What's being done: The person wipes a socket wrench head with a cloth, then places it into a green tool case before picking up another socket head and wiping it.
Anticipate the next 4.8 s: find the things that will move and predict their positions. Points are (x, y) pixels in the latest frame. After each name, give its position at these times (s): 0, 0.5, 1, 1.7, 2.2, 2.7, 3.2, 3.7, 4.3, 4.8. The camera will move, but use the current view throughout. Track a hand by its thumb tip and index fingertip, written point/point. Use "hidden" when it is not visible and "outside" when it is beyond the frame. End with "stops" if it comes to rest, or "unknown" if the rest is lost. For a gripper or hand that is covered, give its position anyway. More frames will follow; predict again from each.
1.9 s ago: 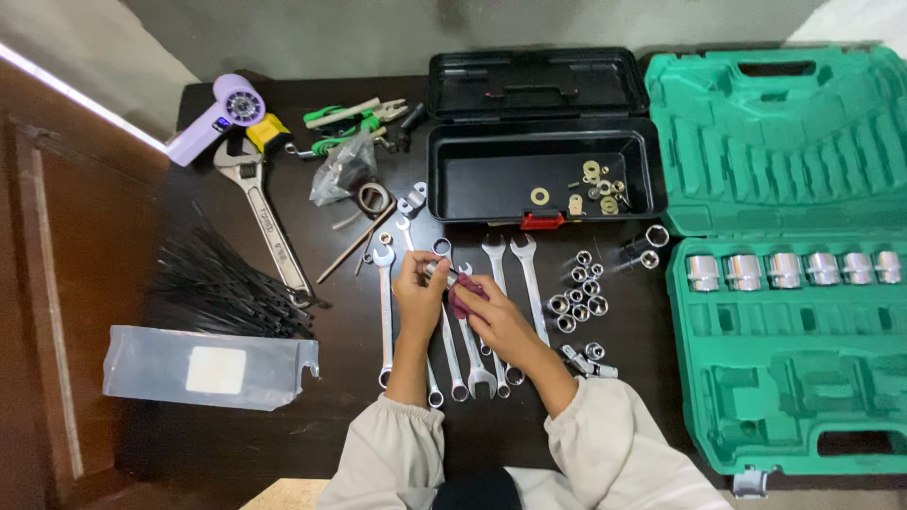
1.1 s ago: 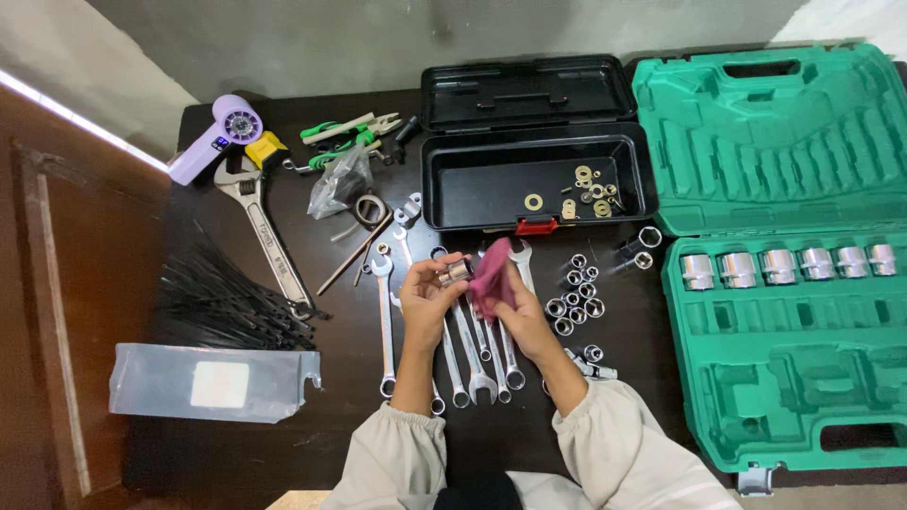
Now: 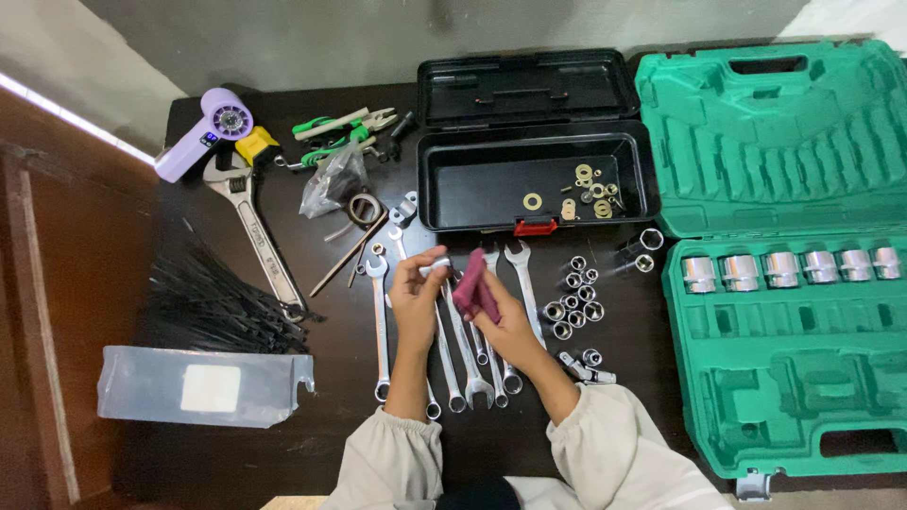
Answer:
chrome socket head: (438, 269) (439, 281) (447, 281) (464, 294) (432, 265) (443, 293) (462, 291) (464, 295) (457, 290) (462, 287)
maroon cloth: (473, 286) (460, 297) (469, 301) (494, 309) (488, 290) (469, 309) (488, 298) stops
left hand: (441, 268)/(431, 260) (443, 277)/(438, 269) (457, 286)/(452, 261) (486, 303)/(470, 264) (428, 271)/(432, 256) (431, 275)/(435, 271) (459, 292)/(443, 258) (462, 290)/(465, 286) (471, 288)/(461, 287) (466, 289)/(457, 274)
right hand: (471, 311)/(477, 264) (469, 323)/(461, 281) (468, 322)/(465, 286) (496, 314)/(480, 284) (495, 307)/(492, 269) (469, 328)/(461, 295) (484, 311)/(481, 283) (494, 296)/(485, 274) (481, 301)/(475, 288) (481, 302)/(481, 278)

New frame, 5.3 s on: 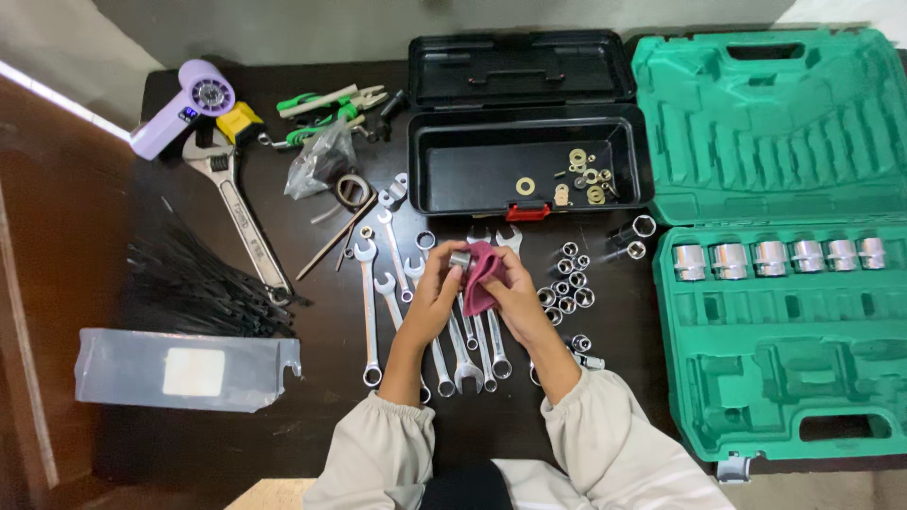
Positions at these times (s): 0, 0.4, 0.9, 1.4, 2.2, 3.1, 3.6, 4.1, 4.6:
left hand: (458, 271)/(463, 246) (460, 274)/(467, 251) (452, 269)/(448, 246) (473, 286)/(453, 243) (464, 290)/(457, 257) (478, 293)/(466, 249) stops
right hand: (482, 274)/(482, 254) (496, 267)/(489, 248) (477, 276)/(476, 256) (482, 279)/(485, 265) (484, 279)/(479, 249) (475, 285)/(478, 258) (474, 287)/(478, 259) (477, 284)/(480, 257) (495, 266)/(470, 275)

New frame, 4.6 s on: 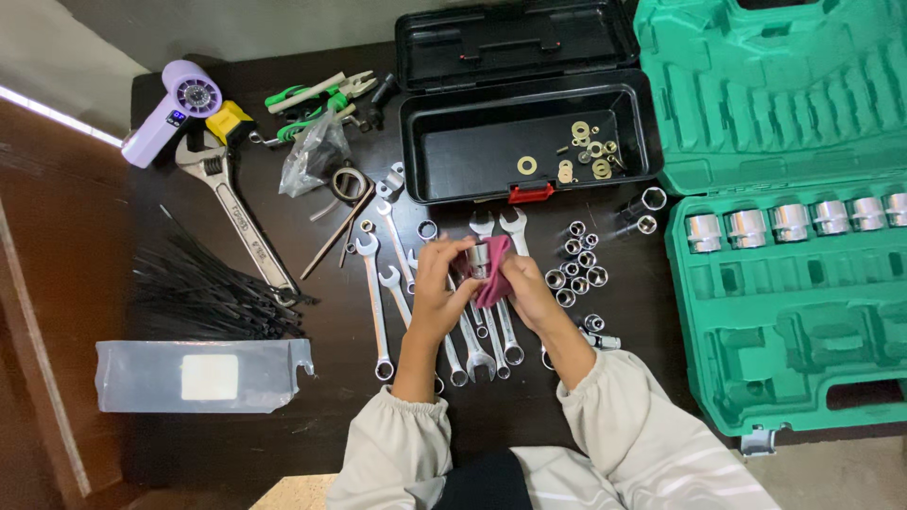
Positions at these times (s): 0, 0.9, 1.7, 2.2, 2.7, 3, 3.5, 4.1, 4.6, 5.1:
right hand: (501, 252)/(477, 263) (490, 265)/(483, 244) (505, 251)/(488, 240) (498, 255)/(481, 242) (497, 257)/(482, 243) (499, 253)/(484, 243) (496, 253)/(480, 243) (495, 255)/(475, 250) (485, 270)/(473, 257) (492, 268)/(477, 253)

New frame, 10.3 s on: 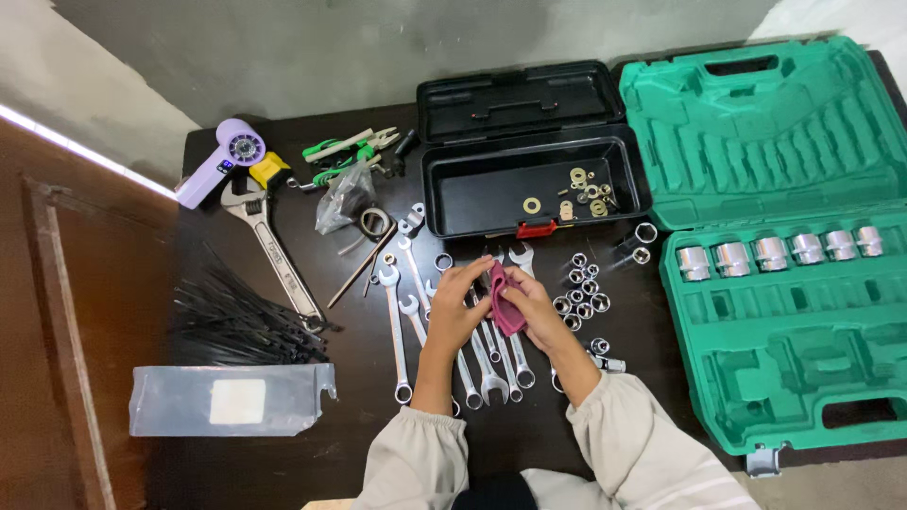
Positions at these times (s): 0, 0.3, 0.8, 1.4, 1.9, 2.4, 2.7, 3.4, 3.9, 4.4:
left hand: (487, 299)/(488, 262) (489, 297)/(488, 260) (490, 293)/(489, 254) (491, 291)/(491, 259) (490, 295)/(491, 261) (488, 295)/(488, 259) (491, 293)/(485, 257) (487, 288)/(481, 253) stops

